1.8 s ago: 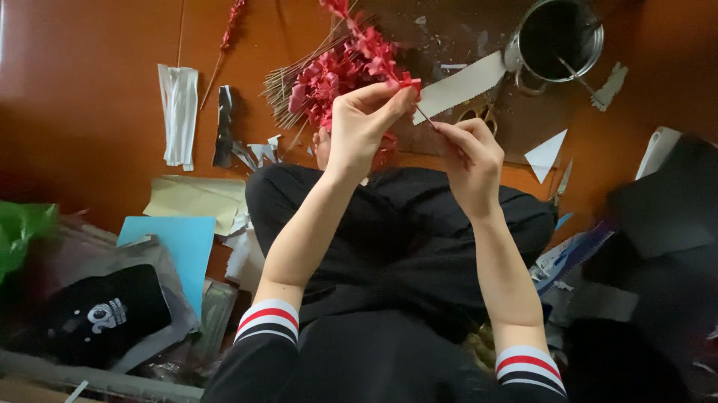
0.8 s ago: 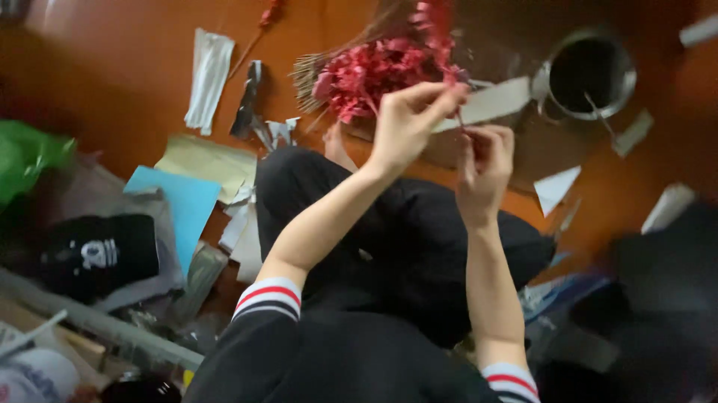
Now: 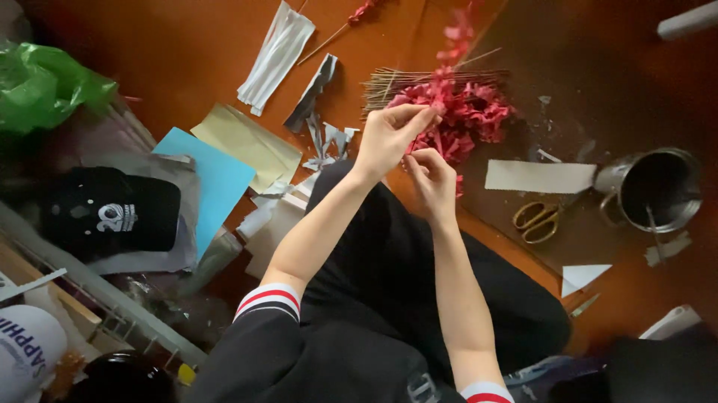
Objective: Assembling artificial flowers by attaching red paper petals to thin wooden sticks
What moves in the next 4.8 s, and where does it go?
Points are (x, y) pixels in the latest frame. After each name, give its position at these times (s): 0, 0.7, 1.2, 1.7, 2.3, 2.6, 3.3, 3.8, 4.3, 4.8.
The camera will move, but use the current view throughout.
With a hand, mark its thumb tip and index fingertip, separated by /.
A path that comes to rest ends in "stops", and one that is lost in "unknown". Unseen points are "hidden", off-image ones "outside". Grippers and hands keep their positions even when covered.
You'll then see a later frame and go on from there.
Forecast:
finished red flower stem: (444, 81) (362, 14) (346, 10) stops
thin red-tipped wooden stick: (416, 34) (416, 34) (410, 41) (468, 136) (582, 298) (604, 269) (579, 240) (529, 229) (554, 228) (562, 234)
red paper petal strip: (458, 185) (458, 185) (458, 185) (458, 185) (438, 192) (513, 195) (529, 212) (499, 194) (511, 206) (502, 199)
left hand: (436, 110)/(438, 106) (340, 33)/(338, 32) (396, 69)/(389, 66) (464, 191)/(464, 187) (452, 186)/(452, 185) (512, 192)/(525, 185) (500, 187)/(494, 175) (502, 188)/(501, 194) (506, 197)/(516, 198) (486, 191)/(500, 161)
right hand: (407, 155)/(409, 152) (349, 172)/(353, 162) (360, 185)/(366, 167) (483, 209)/(497, 188) (557, 268)/(533, 258) (552, 243)/(537, 234) (522, 221)/(525, 221) (490, 223)/(496, 213) (523, 206)/(510, 210) (513, 225)/(513, 231)

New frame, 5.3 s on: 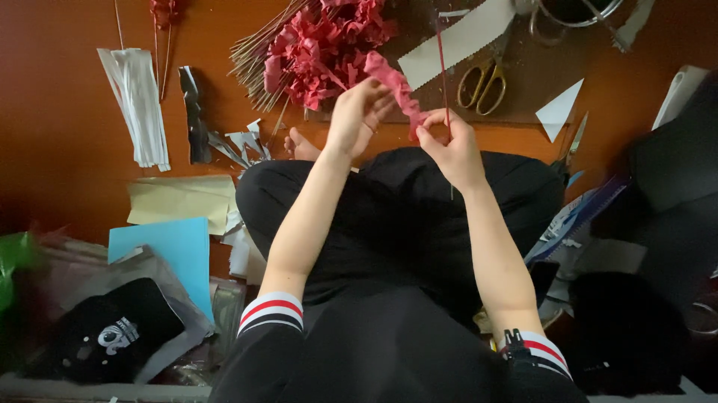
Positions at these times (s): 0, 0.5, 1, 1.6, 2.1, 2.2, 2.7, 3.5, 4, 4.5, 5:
thin red-tipped wooden stick: (447, 110) (450, 139) (466, 92) (549, 46) (597, 37) (588, 42) (556, 27) (509, 116) (466, 131) (487, 157) (486, 170)
red paper petal strip: (397, 90) (384, 83) (421, 100) (401, 100) (399, 80) (403, 82) (401, 82) (400, 113) (441, 86) (466, 100) (472, 127)
left hand: (379, 87)/(386, 84) (395, 87)/(399, 88) (428, 120)/(427, 85) (388, 83)/(389, 80) (389, 67)/(393, 66) (391, 67)/(396, 68) (393, 74)/(397, 71) (390, 97)/(387, 90) (429, 77)/(427, 57) (443, 99)/(459, 66) (459, 118)/(472, 93)
right hand: (420, 130)/(423, 132) (423, 133)/(438, 114) (435, 102)/(436, 97) (526, 40)/(527, 21) (586, 14)/(575, 10) (581, 11)/(573, 5) (556, 30)/(542, 39) (514, 90)/(507, 82) (478, 156)/(467, 144) (492, 169)/(483, 155) (490, 178)/(482, 165)

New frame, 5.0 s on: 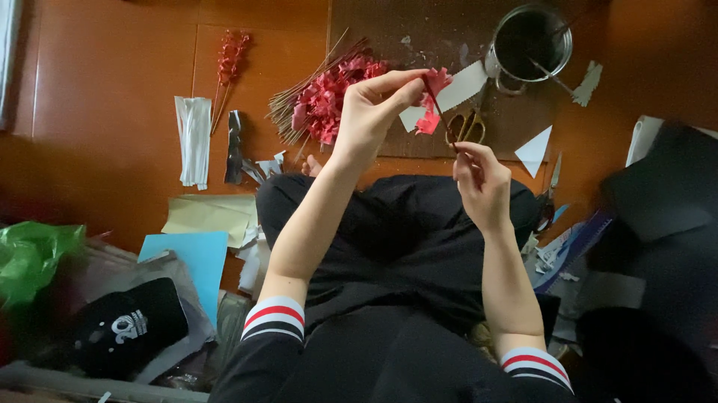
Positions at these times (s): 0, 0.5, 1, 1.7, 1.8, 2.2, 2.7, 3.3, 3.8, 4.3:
red paper petal strip: (432, 96) (433, 96) (458, 113) (448, 122) (449, 120) (452, 111) (448, 102) (447, 101) (446, 107) (451, 111)
left hand: (420, 85)/(429, 73) (423, 87)/(431, 80) (432, 91)/(437, 92) (430, 91)/(432, 89) (431, 90)/(433, 80) (431, 94)/(441, 85) (433, 93)/(439, 85) (431, 92)/(437, 88) stops
right hand: (461, 158)/(454, 150) (456, 163)/(453, 150) (455, 165)/(453, 154) (444, 170)/(438, 161) (445, 167)/(438, 158) (446, 163)/(437, 155) (449, 161)/(442, 150) (458, 158)/(458, 146) (457, 156)/(457, 146) (453, 160)/(446, 151)

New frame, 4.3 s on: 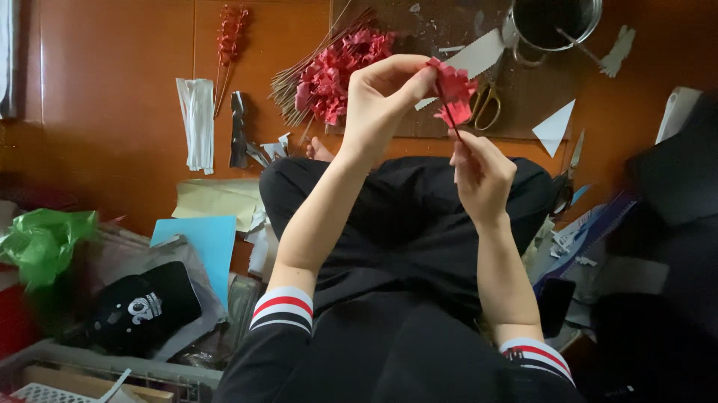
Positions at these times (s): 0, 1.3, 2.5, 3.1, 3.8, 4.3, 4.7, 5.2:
thin red-tipped wooden stick: (458, 134) (442, 141) (435, 120) (433, 112) (438, 114) (431, 110) (435, 110) (439, 113)
red paper petal strip: (453, 91) (460, 99) (438, 83) (430, 76) (444, 83) (425, 73) (432, 73) (443, 76)
left hand: (432, 72)/(440, 69) (438, 83)/(452, 80) (433, 72)/(437, 71) (426, 73)/(435, 70) (437, 82)/(440, 83) (423, 76)/(426, 72) (426, 79)/(427, 63) (439, 87)/(445, 84)
right hand: (458, 144)/(450, 133) (446, 155)/(434, 155) (440, 146)/(429, 147) (439, 156)/(437, 152) (459, 132)/(461, 120) (436, 156)/(445, 128) (442, 147)/(438, 147) (465, 120)/(442, 107)

